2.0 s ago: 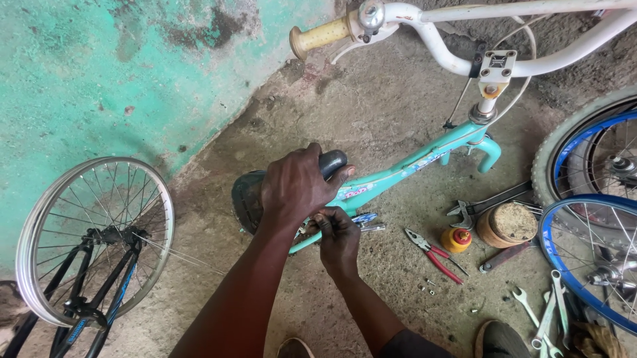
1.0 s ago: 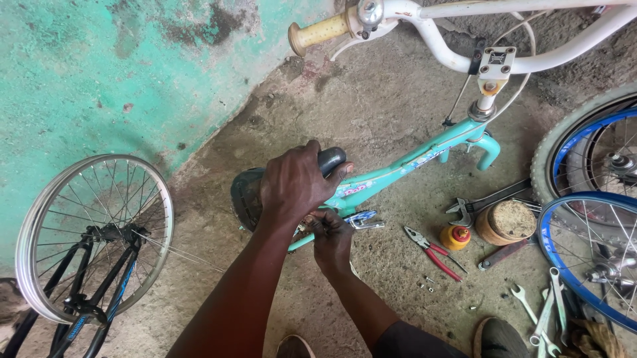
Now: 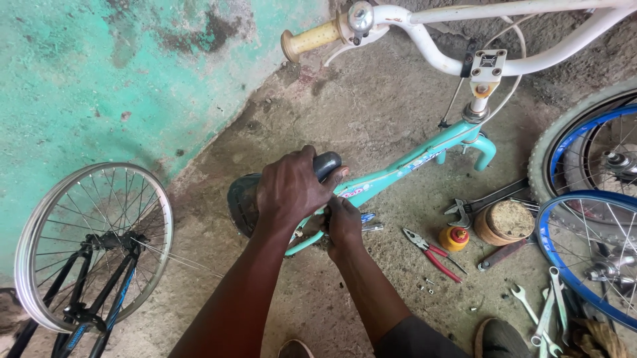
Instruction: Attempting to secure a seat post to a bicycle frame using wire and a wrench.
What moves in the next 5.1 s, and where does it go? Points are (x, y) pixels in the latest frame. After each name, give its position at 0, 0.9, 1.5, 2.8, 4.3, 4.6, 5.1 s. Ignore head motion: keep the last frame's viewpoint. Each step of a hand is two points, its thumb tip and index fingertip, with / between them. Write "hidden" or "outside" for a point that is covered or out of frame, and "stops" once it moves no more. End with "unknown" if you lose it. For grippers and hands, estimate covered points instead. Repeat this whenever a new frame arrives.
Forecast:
teal child's bicycle frame with saddle and white handlebars: (392, 174) (388, 177) (390, 177) (390, 171) (404, 176) (415, 182) (407, 180)
left hand: (340, 174)/(308, 166) (340, 173)/(309, 166) (340, 173)/(309, 166) (345, 170)/(308, 165) (347, 169)/(314, 167) (347, 179)/(313, 180) (346, 177)/(314, 166)
right hand: (328, 197)/(329, 206) (316, 209)/(319, 215) (313, 214)/(317, 220) (327, 199)/(322, 216) outside outside outside

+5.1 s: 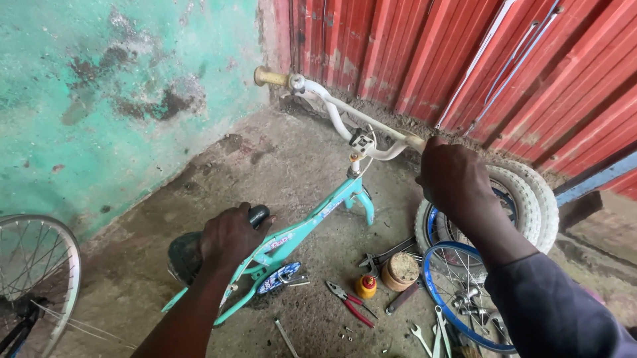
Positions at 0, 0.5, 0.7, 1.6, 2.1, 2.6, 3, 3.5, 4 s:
left hand: (269, 221)/(246, 214) (268, 216)/(245, 210) (267, 215)/(243, 217) (270, 216)/(245, 218) (269, 220)/(247, 213) (268, 217)/(245, 210) (268, 219)/(245, 213) (267, 220)/(243, 217) (253, 217)/(247, 220)
right hand: (427, 174)/(438, 159) (405, 181)/(439, 139) (346, 237)/(356, 233) (372, 161)/(369, 161) (370, 166)/(365, 167) (277, 264)/(273, 266) (242, 266)/(244, 277) (245, 267)/(245, 282) (252, 198)/(250, 197)

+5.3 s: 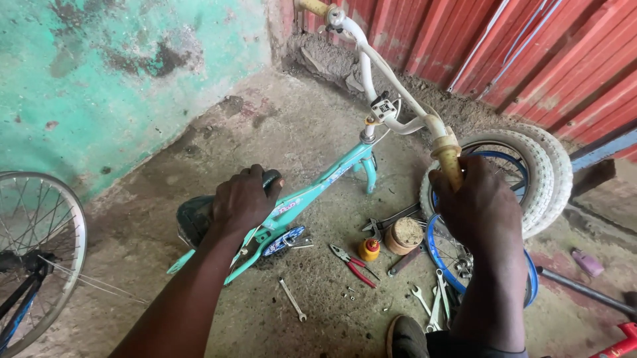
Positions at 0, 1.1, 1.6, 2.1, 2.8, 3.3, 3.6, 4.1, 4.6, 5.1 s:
left hand: (279, 181)/(256, 182) (264, 210)/(240, 198) (261, 212)/(240, 204) (256, 196)/(231, 203) (194, 207)/(201, 216) (190, 210)/(200, 221) (194, 206)/(203, 225) (197, 207)/(202, 222) (198, 186)/(173, 175) (344, 244)/(346, 221)
right hand: (437, 175)/(460, 175) (443, 182)/(463, 162) (452, 181)/(473, 168) (439, 159)/(460, 151) (460, 171)/(472, 157) (468, 167)/(476, 155) (462, 168)/(487, 157) (464, 161)/(482, 165) (458, 130)/(476, 92) (356, 233)/(360, 217)

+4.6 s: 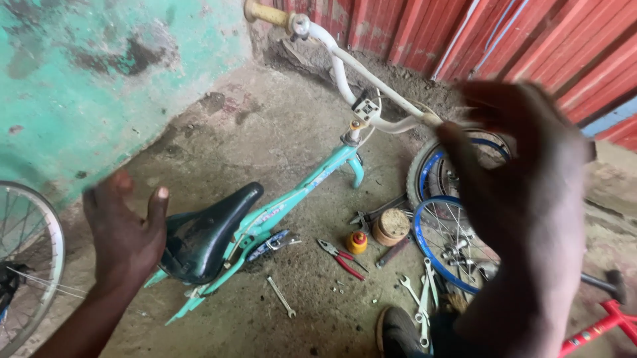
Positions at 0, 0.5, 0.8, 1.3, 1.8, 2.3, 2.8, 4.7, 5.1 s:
dirty yellow-brown rag: (455, 298) (455, 298) (455, 298) (457, 311) (378, 299) (291, 248) (268, 270) (308, 218) (332, 258)
left hand: (166, 195)/(137, 184) (327, 246)/(328, 221) (399, 289)/(393, 283) (348, 307)/(336, 315) (344, 185)/(344, 184) (277, 157)/(277, 167) (251, 154)/(281, 167) (302, 281)/(314, 282) (312, 313)/(310, 300)
right hand: (440, 136)/(458, 96) (338, 237)/(341, 220) (416, 298)/(424, 292) (435, 314)/(437, 313) (345, 179)/(349, 170) (285, 188)/(276, 199) (264, 186)/(260, 173) (394, 283)/(398, 283) (378, 279)/(384, 276)

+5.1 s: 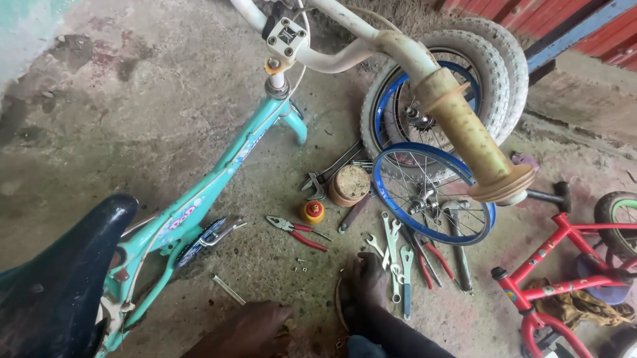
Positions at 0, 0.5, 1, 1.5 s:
dirty yellow-brown rag: (284, 333) (281, 310) (276, 313) (272, 314)
left hand: (285, 343)/(279, 326) (271, 279)/(264, 280) (270, 281)/(258, 279) (265, 282)/(258, 286)
right hand: (355, 263)/(361, 256) (385, 267)/(396, 266) (395, 266)/(403, 266) (395, 263)/(405, 261)

